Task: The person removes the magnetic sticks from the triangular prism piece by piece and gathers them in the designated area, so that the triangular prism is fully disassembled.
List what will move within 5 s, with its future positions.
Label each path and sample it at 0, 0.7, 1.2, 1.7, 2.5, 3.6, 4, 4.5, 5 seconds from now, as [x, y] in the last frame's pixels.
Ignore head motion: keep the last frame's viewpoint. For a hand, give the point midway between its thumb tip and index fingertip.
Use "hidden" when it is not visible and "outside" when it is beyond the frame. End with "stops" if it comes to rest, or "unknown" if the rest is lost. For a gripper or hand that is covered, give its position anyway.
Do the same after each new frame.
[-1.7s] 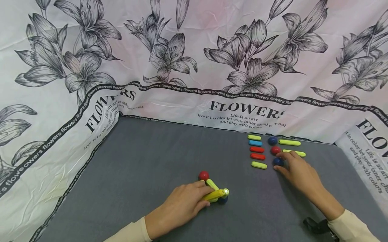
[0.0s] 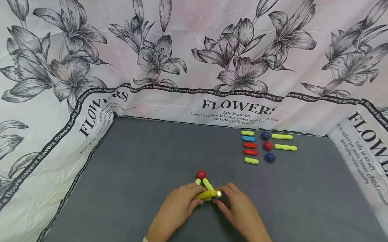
short lime green magnetic stick: [218, 194] [219, 194] [226, 190] [248, 180] [254, 172] stops
long yellow magnetic stick: [207, 194] [207, 194] [206, 194] [207, 194] [211, 199] [211, 202] [212, 200] [216, 199] [218, 198]
dark blue magnetic ball: hidden hidden hidden hidden hidden [205, 220] [209, 219] [217, 218] hidden
dark blue magnetic ball: [215, 199] [215, 199] [215, 199] [215, 199] [221, 196] [213, 190] [211, 188] stops
red magnetic ball: [201, 175] [201, 175] [201, 175] [201, 175] [196, 183] hidden hidden [194, 202] [196, 204]
short lime green magnetic stick: [208, 184] [208, 184] [208, 184] [208, 184] [207, 188] [202, 193] [201, 193] [201, 196] [203, 197]
short lime green magnetic stick: [207, 200] [207, 200] [207, 200] [207, 200] [212, 204] hidden hidden [213, 202] [216, 200]
short lime green magnetic stick: [198, 182] [198, 182] [198, 182] [198, 182] hidden [197, 208] [199, 209] [206, 212] [210, 212]
left hand: [210, 197] [209, 197] [208, 197] [208, 197] [214, 205] [202, 194] [201, 195] [202, 200] [205, 202]
right hand: [217, 196] [218, 196] [223, 192] [248, 179] [257, 173] [255, 170] [256, 169] [232, 188] [220, 209]

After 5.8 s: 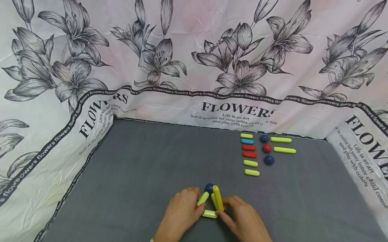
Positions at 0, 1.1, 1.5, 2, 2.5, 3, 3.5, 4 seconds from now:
long yellow magnetic stick: [218, 199] [250, 188] [280, 183] [298, 174] [292, 166] [287, 161] stops
right hand: [220, 208] [253, 192] [284, 190] [308, 182] [302, 171] [297, 164] [294, 164] [283, 164]

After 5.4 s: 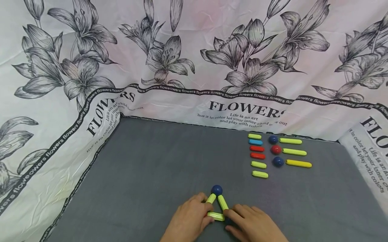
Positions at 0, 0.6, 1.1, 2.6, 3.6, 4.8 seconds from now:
dark blue magnetic ball: [229, 219] [228, 220] [231, 218] [276, 186] [280, 174] [280, 174]
dark blue magnetic ball: [217, 190] [217, 190] [218, 191] [215, 188] [207, 186] [197, 188]
red magnetic ball: hidden hidden hidden [205, 215] [209, 215] [213, 214]
short lime green magnetic stick: [222, 203] [222, 203] [224, 203] [223, 201] [219, 193] [209, 188]
short lime green magnetic stick: [216, 216] [215, 217] [215, 216] [216, 215] [220, 208] [218, 203]
left hand: [217, 218] [215, 218] [215, 218] [216, 217] [215, 216] [213, 209]
right hand: [226, 222] [226, 223] [228, 222] [275, 182] [281, 173] [220, 207]

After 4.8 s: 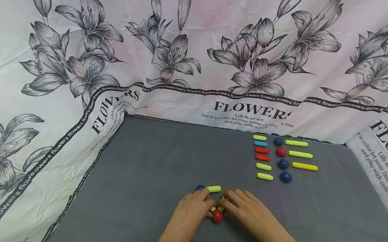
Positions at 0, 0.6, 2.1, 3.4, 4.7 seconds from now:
dark blue magnetic ball: [201, 189] [197, 193] [198, 194] [211, 188] [213, 189]
short lime green magnetic stick: [211, 206] [212, 210] [211, 208] [208, 198] [210, 199]
short lime green magnetic stick: [213, 190] [210, 191] [211, 192] [221, 200] [221, 200]
short lime green magnetic stick: [222, 204] hidden [263, 192] [264, 186] [266, 187]
left hand: [217, 211] [217, 215] [220, 215] [214, 209] [211, 203]
right hand: [224, 209] [227, 216] [263, 193] [266, 188] [225, 202]

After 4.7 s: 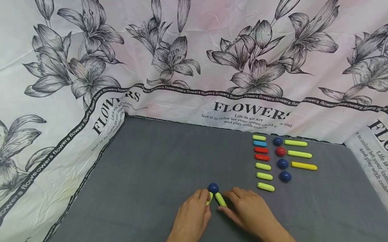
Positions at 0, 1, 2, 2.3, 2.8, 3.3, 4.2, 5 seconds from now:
dark blue magnetic ball: [213, 188] [215, 191] [218, 196] [218, 196] [217, 196] [218, 197] stops
short lime green magnetic stick: [221, 200] [224, 200] [231, 201] [238, 199] [260, 197] [269, 199] stops
right hand: [225, 202] [224, 199] [229, 200] [236, 199] [260, 199] [269, 202] [267, 201] [241, 197]

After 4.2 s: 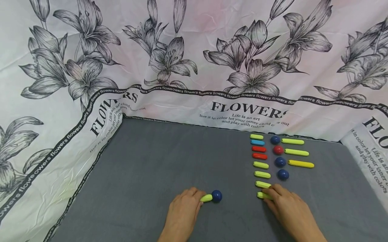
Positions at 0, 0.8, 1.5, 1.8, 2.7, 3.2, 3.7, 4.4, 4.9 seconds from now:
dark blue magnetic ball: [216, 196] [218, 198] [217, 199] [216, 199] [217, 200] [242, 196] [270, 192] [287, 190] [287, 189]
right hand: [265, 199] [240, 196] [216, 199] [214, 200] [217, 200] [233, 197] [262, 188] [286, 189] [287, 189]

